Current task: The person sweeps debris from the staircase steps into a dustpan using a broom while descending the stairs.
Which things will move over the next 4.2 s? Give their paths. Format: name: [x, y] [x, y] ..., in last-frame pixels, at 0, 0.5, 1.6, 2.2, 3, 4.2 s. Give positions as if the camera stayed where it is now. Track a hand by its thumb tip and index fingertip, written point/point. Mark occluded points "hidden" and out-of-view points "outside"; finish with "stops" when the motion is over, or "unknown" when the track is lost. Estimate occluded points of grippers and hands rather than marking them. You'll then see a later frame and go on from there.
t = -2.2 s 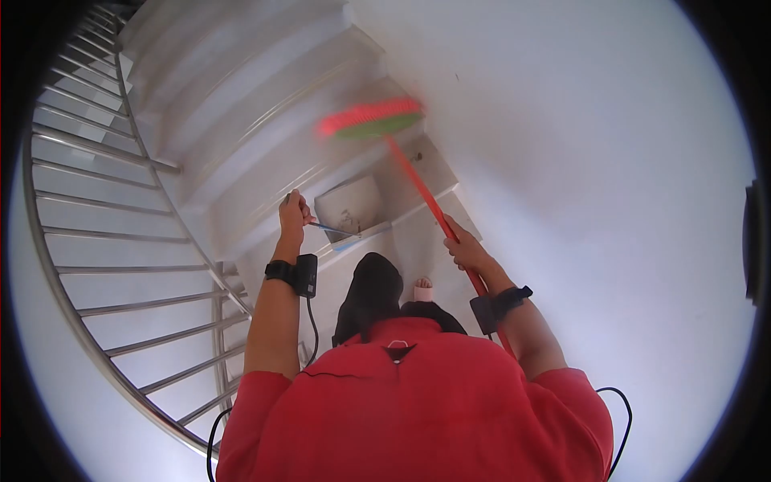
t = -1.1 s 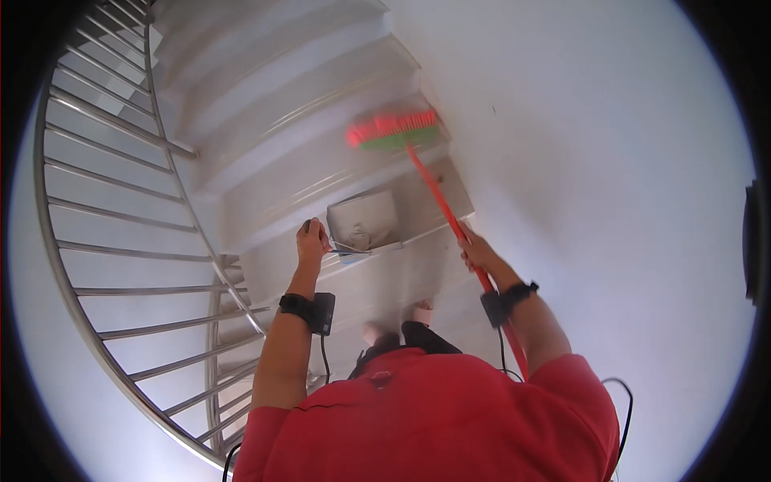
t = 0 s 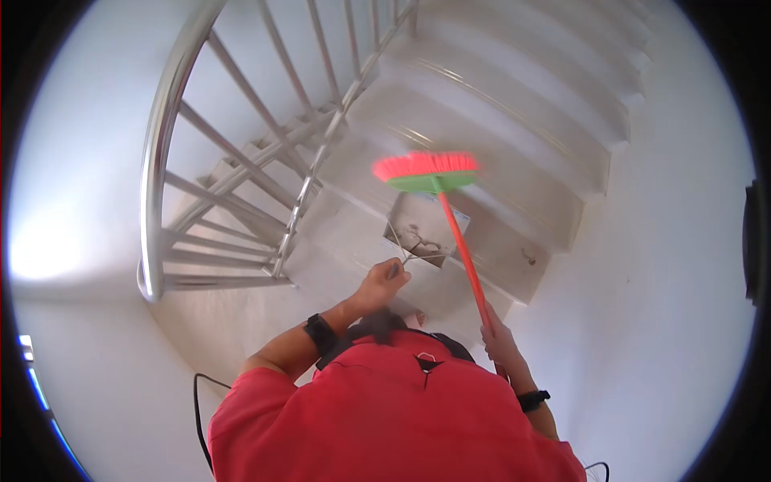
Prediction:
red and green broom: [455, 229] [366, 200] [418, 225] [412, 237] [399, 208] [541, 309]
gray long-handled dustpan: [424, 228] [332, 237] [320, 224] [332, 227] [377, 241] [498, 318]
left hand: [406, 274]/[398, 280] [316, 282]/[311, 292] [314, 257]/[307, 264] [330, 263]/[321, 266] [363, 272]/[354, 276] [480, 326]/[473, 330]
right hand: [485, 328]/[489, 303] [417, 241]/[409, 223] [472, 301]/[471, 281] [453, 295]/[454, 278] [433, 258]/[433, 241] [532, 358]/[536, 344]

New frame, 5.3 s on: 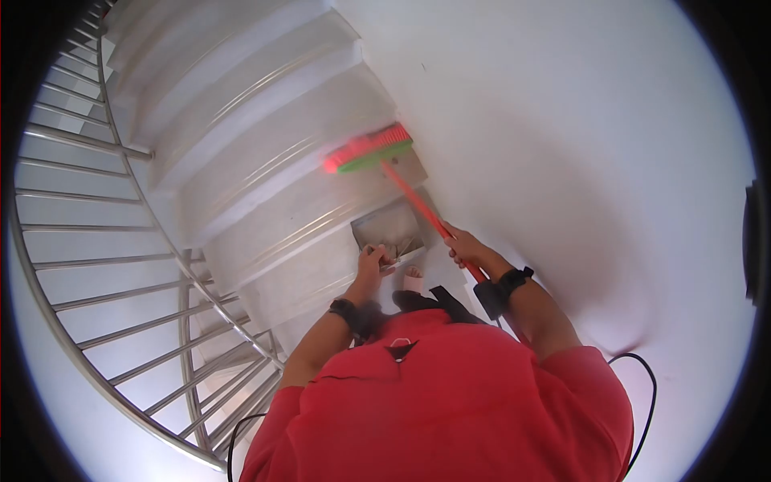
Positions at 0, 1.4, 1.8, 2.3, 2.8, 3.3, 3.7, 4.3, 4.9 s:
red and green broom: [408, 193] [427, 230] [442, 252] [440, 232] [422, 220] [431, 262] [418, 233] [389, 216] [363, 294]
gray long-handled dustpan: [388, 231] [424, 221] [434, 221] [430, 220] [431, 221] [423, 225] [399, 232] [359, 249] [323, 270]
left hand: [382, 246]/[380, 252] [423, 235]/[418, 241] [423, 226]/[419, 228] [419, 225]/[417, 230] [415, 234]/[411, 237] [403, 238]/[401, 244] [392, 246]/[389, 250] [358, 268]/[357, 271] [328, 281]/[327, 284]
right hand: [449, 242]/[442, 222] [465, 293]/[460, 269] [483, 320]/[479, 300] [476, 296]/[472, 277] [465, 288]/[459, 263] [486, 331]/[479, 308] [461, 293]/[456, 273] [419, 262]/[418, 241] [408, 354]/[404, 332]

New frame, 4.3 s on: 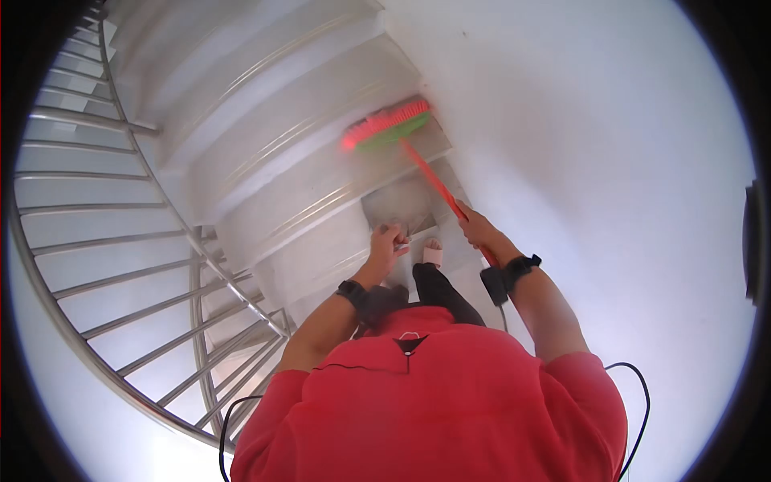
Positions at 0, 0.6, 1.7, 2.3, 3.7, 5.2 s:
red and green broom: [428, 172] [406, 252] [399, 220] [369, 243] [291, 250] [299, 236]
gray long-handled dustpan: [399, 206] [359, 229] [324, 255] [308, 262] [266, 298] [275, 322]
left hand: [398, 225]/[396, 229] [365, 241]/[363, 244] [329, 270]/[327, 273] [314, 281]/[313, 284] [277, 311]/[278, 311] [283, 347]/[286, 352]
right hand: [461, 219]/[458, 198] [456, 314]/[451, 291] [435, 290]/[439, 262] [418, 315]/[418, 284] [351, 294]/[337, 267] [354, 257]/[345, 242]

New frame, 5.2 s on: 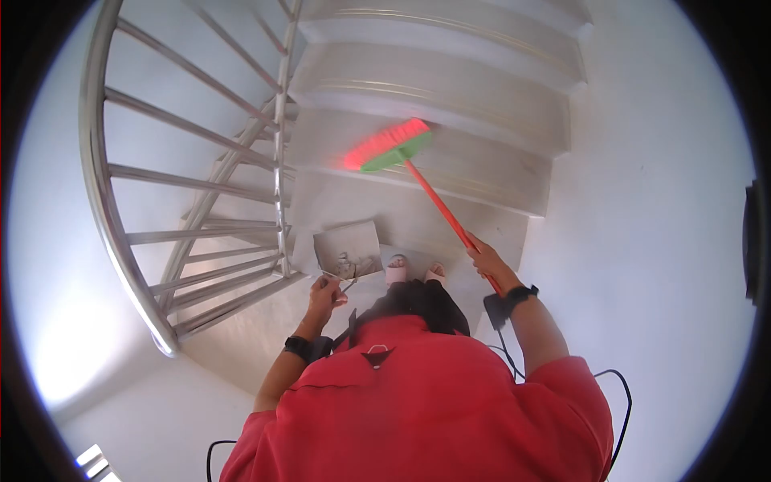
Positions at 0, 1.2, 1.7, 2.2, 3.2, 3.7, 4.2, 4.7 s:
red and green broom: [431, 194] [545, 264] [466, 234] [448, 186] [354, 196] [450, 213] [380, 213] [489, 231]
gray long-handled dustpan: [348, 249] [470, 257] [403, 244] [386, 254] [372, 262] [365, 267] [372, 264] [390, 254]
left hand: [337, 279]/[335, 286] [436, 278]/[430, 284] [398, 284]/[400, 296] [403, 308]/[414, 315] [368, 310]/[378, 318] [373, 300]/[380, 312] [371, 296]/[376, 309] [382, 288]/[381, 300]
right hand: [469, 250]/[467, 232] [541, 330]/[546, 315] [532, 293]/[523, 272] [523, 211]/[508, 197] [401, 199]/[389, 191] [512, 245]/[504, 233] [439, 233]/[429, 221] [526, 283]/[524, 269]

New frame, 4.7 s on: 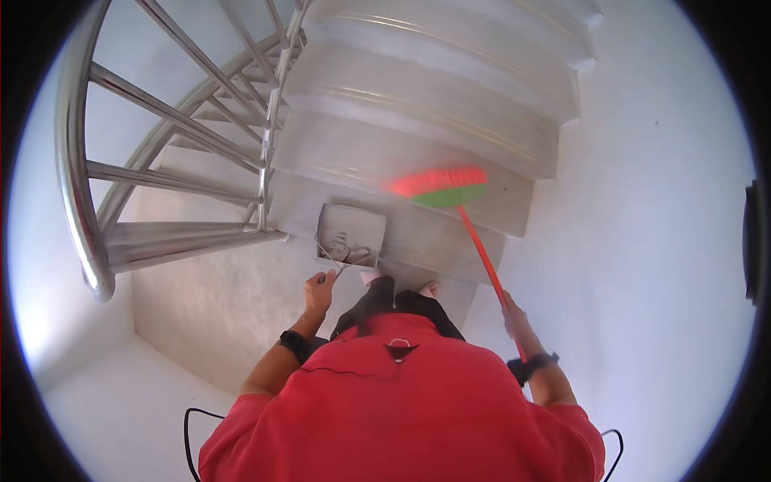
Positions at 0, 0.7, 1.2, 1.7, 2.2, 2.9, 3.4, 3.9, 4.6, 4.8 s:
red and green broom: [475, 237] [400, 229] [499, 266] [467, 217] [542, 244] [562, 255] [573, 250] [562, 251] [560, 246] [569, 249]
gray long-handled dustpan: [351, 235] [380, 253] [435, 251] [484, 249] [508, 248] [525, 258] [529, 260] stops
left hand: [332, 272]/[327, 287] [363, 285]/[355, 298] [419, 270]/[412, 282] [471, 265]/[465, 276] [502, 259]/[497, 269] [516, 264]/[510, 273] stops
right hand: [505, 307]/[505, 291] [444, 274]/[438, 257] [525, 333]/[527, 315] [491, 260]/[486, 244] [546, 303]/[547, 286] [565, 318]/[564, 303] [571, 312]/[573, 294] [561, 316]/[562, 297] [563, 302]/[563, 284] [568, 304]/[568, 288]

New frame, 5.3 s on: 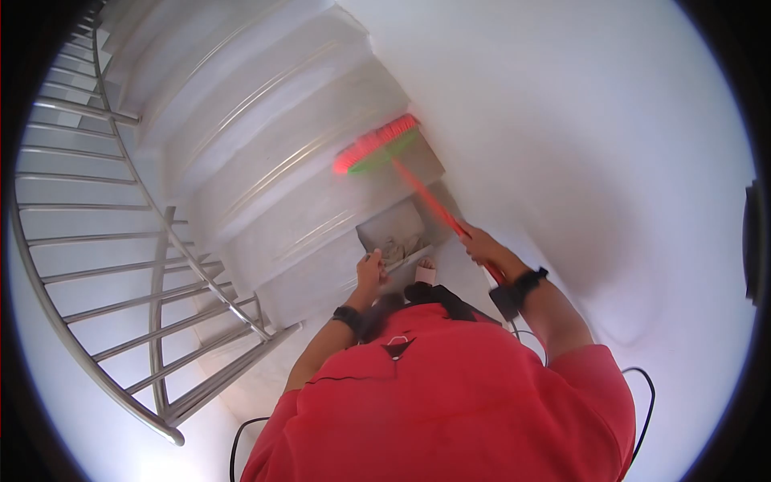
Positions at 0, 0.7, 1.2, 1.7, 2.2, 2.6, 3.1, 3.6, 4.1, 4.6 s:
red and green broom: [419, 188] [432, 196] [435, 207] [444, 227] [450, 242] [451, 235] [447, 230] [428, 219] [456, 255] [441, 247]
gray long-handled dustpan: [392, 234] [424, 221] [442, 209] [441, 207] [440, 213] [441, 214] [442, 213] [442, 213] [442, 222] [422, 232]
left hand: [379, 250]/[380, 261] [417, 234]/[415, 246] [427, 215]/[426, 227] [432, 216]/[431, 224] [433, 217]/[432, 225] [433, 217]/[432, 229] [432, 219]/[431, 226] [424, 224]/[426, 238] [420, 233]/[422, 245] [407, 240]/[409, 250]
right hand: [464, 238]/[457, 219] [472, 258]/[466, 238] [474, 271]/[469, 251] [493, 304]/[489, 281] [498, 320]/[494, 299] [495, 308]/[492, 290] [490, 297]/[487, 278] [470, 279]/[466, 258] [506, 330]/[502, 308] [493, 307]/[489, 286]

